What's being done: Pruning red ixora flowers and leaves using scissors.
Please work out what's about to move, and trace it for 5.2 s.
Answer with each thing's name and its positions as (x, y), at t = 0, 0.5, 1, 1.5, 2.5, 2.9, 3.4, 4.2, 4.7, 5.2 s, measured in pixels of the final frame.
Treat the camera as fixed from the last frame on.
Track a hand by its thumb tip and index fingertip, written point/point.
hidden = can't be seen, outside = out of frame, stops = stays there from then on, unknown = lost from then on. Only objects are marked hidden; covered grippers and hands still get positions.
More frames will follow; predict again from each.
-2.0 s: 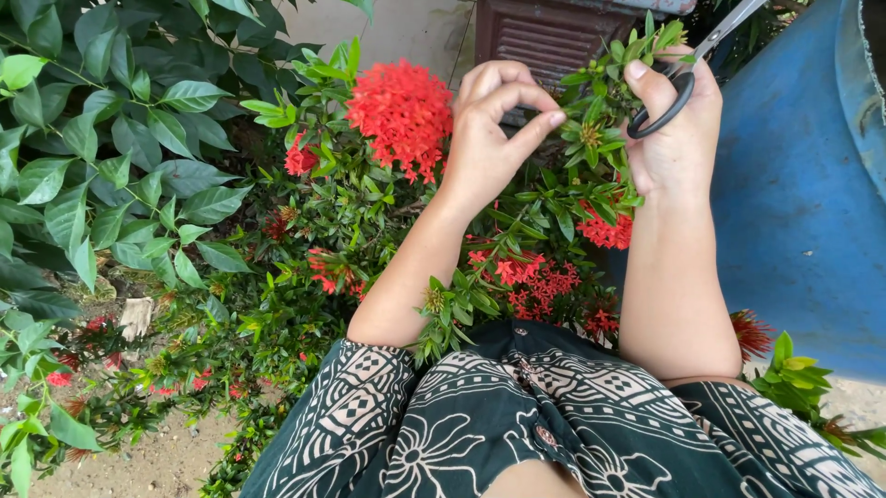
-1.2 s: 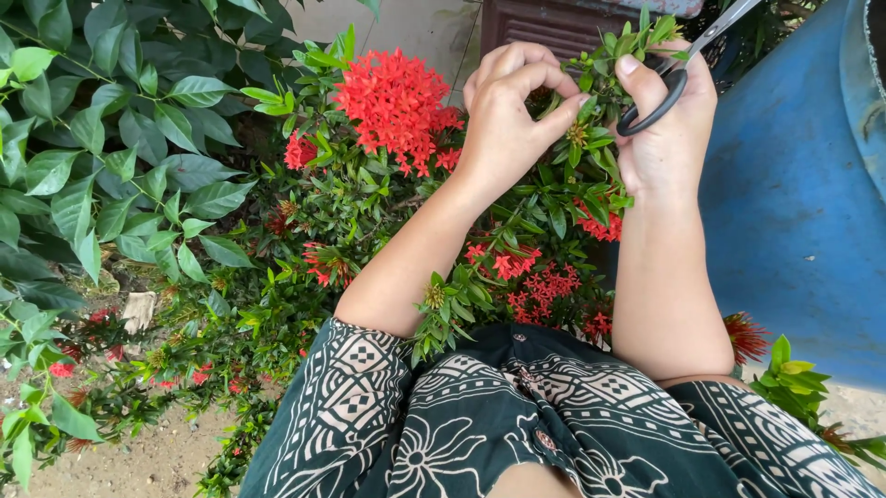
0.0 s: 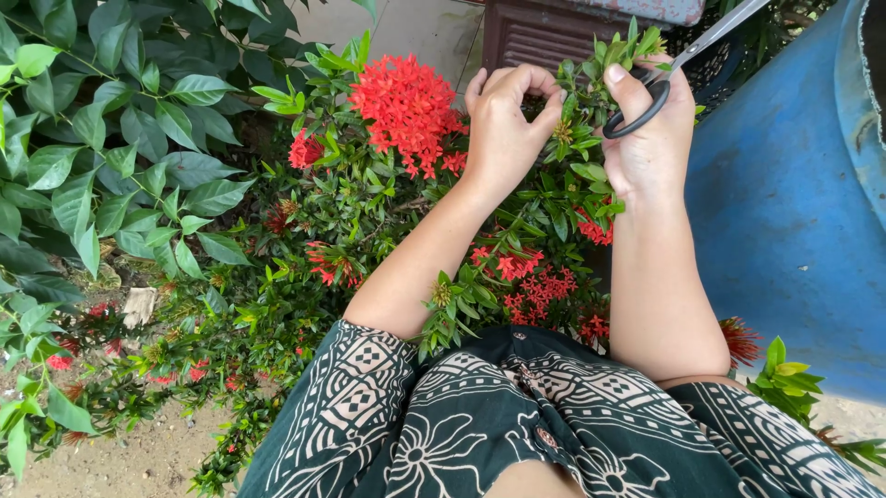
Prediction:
black-handled scissors: (667, 72) (688, 75) (686, 87) (668, 87) (674, 88) (672, 91) (666, 91) (679, 88) (626, 174) (621, 165)
left hand: (561, 97)/(551, 96) (584, 101)/(574, 97) (579, 103)/(579, 99) (572, 108)/(579, 106) (601, 121)/(574, 106) (583, 110)/(570, 104) (573, 116)/(576, 112) (563, 120)/(561, 108) (540, 96)/(539, 79) (541, 90)/(536, 79)
right hand: (614, 69)/(627, 49) (635, 75)/(656, 65) (631, 86)/(649, 76) (626, 87)/(621, 76) (628, 80)/(634, 68) (627, 82)/(636, 74) (624, 89)/(621, 91) (625, 91)/(642, 67) (619, 217)/(624, 179) (604, 204)/(617, 187)

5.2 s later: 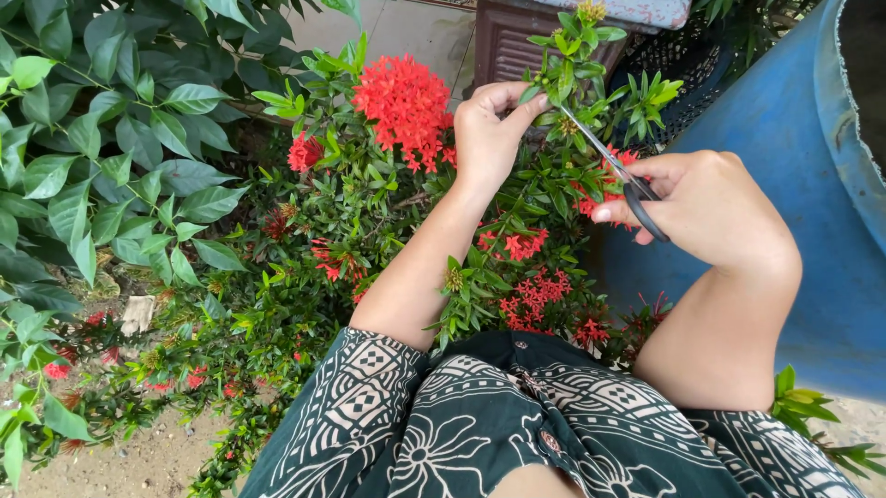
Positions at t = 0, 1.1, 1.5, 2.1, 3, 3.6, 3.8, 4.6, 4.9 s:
black-handled scissors: (619, 172) (623, 164) (623, 164) (645, 161) (607, 70) (616, 84) (623, 86) (658, 159) (638, 182)
left hand: (538, 100)/(534, 89) (533, 94)/(536, 86) (537, 96)/(537, 88) (536, 95)/(537, 90) (539, 65)/(531, 58) (523, 79)/(524, 92) (523, 80)/(523, 95) (507, 88)/(507, 90) (514, 89)/(513, 94)
right hand: (603, 210)/(616, 193) (607, 198)/(615, 181) (604, 195)/(624, 186) (644, 215)/(625, 166) (560, 124)/(572, 61) (571, 134)/(596, 66) (574, 130)/(602, 68) (650, 205)/(656, 139) (632, 222)/(626, 173)

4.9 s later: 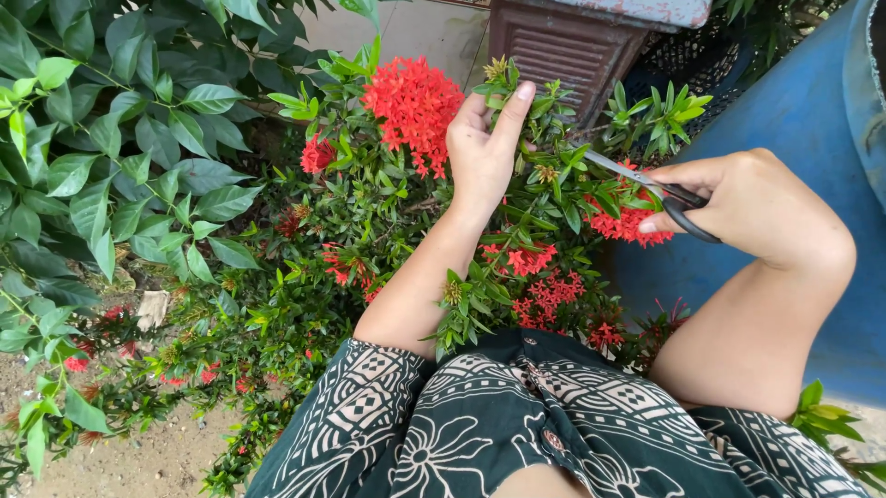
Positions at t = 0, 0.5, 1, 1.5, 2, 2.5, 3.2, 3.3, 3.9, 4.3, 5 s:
black-handled scissors: (649, 185) (641, 187) (659, 175) (631, 180) (609, 187) (597, 190) (603, 184) (603, 184) (604, 173) (605, 174) (610, 167)
left hand: (523, 92)/(521, 96) (533, 94)/(529, 94) (517, 88)/(519, 93) (502, 85)/(508, 91) (493, 93)/(504, 97) (492, 94)/(506, 106) (496, 92)/(509, 105) (494, 90)/(507, 108) (515, 97)/(522, 118) (561, 127)/(560, 121) (549, 127)/(550, 122)
right hand: (643, 226)/(637, 176) (640, 225)/(643, 180) (646, 214)/(664, 188) (622, 225)/(635, 173) (578, 227)/(600, 216) (572, 228)/(593, 217) (583, 236)/(607, 203) (582, 234)/(609, 202) (577, 230)/(617, 186) (577, 237)/(615, 197) (593, 214)/(600, 179)

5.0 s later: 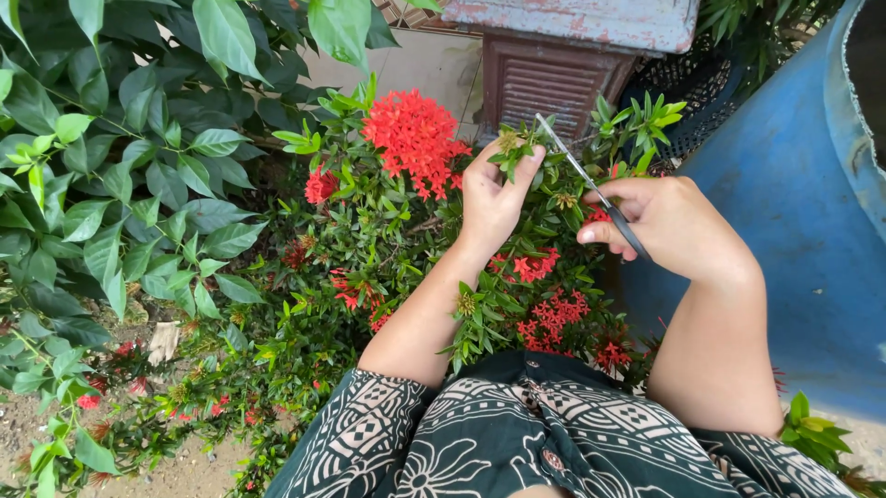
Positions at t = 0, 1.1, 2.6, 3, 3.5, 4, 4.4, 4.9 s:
black-handled scissors: (595, 191) (637, 217) (619, 225) (616, 221) (790, 105) (640, 192) (621, 162) (596, 146)
left hand: (536, 154)/(537, 150) (548, 204)/(529, 189) (549, 220)/(531, 209) (553, 222)/(536, 209) (524, 192)/(506, 190) (442, 134)/(449, 119) outside/(398, 447) (628, 150)/(644, 3)
right hand: (581, 236)/(588, 202) (651, 252)/(637, 219) (614, 264)/(628, 234) (611, 257)/(622, 226) (803, 139)/(747, 105) (608, 195)/(602, 161) (578, 193)/(580, 144) (546, 201)/(554, 161)

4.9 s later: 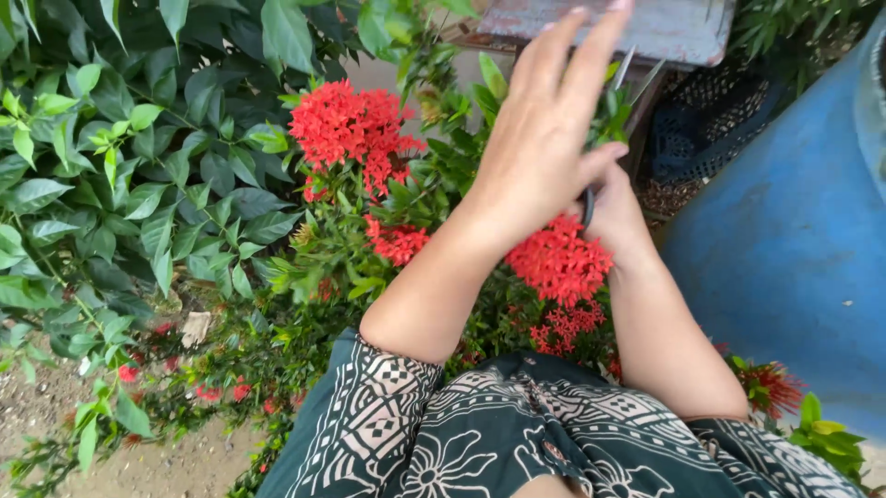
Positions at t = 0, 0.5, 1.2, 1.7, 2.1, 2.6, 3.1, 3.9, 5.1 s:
black-handled scissors: (598, 145) (596, 152) (610, 115) (619, 109) (648, 115) (651, 117) (655, 120) (667, 111) (675, 97)
left hand: (614, 144)/(616, 2) (569, 132)/(555, 106) (542, 114)/(515, 105) (589, 147)/(539, 58) (572, 160)/(543, 135) (567, 160)/(546, 149) (560, 178)/(548, 169) (575, 156)/(570, 155) (569, 155)/(555, 149)
right hand: (549, 198)/(557, 160) (555, 204)/(564, 155) (547, 150)/(564, 115) (559, 159)/(579, 102) (601, 127)/(620, 109) (605, 126)/(626, 110) (610, 126)/(635, 109) (618, 123)/(646, 105) (621, 120)/(646, 88)

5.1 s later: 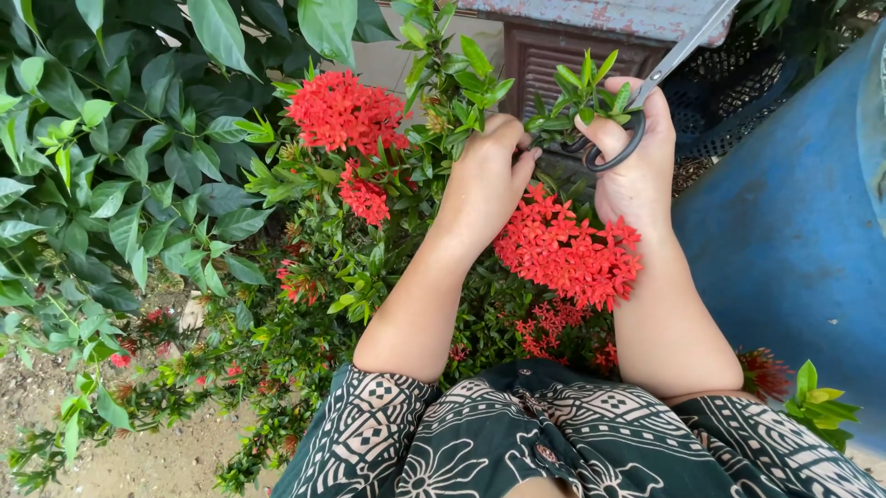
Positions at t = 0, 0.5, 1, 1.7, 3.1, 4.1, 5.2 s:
black-handled scissors: (641, 94) (645, 99) (643, 110) (633, 112) (596, 113) (602, 100) (583, 110)
left hand: (536, 153)/(521, 148) (527, 157)/(525, 135) (530, 152)/(525, 146) (533, 136)/(521, 117) (537, 149)/(529, 125) (533, 150)/(526, 118) (489, 157)/(511, 124)
right hand: (588, 118)/(613, 84) (593, 121)/(614, 95) (598, 121)/(615, 98) (579, 139)/(598, 91) (581, 124)/(557, 114) (559, 136)/(565, 112) (537, 171)/(553, 132)

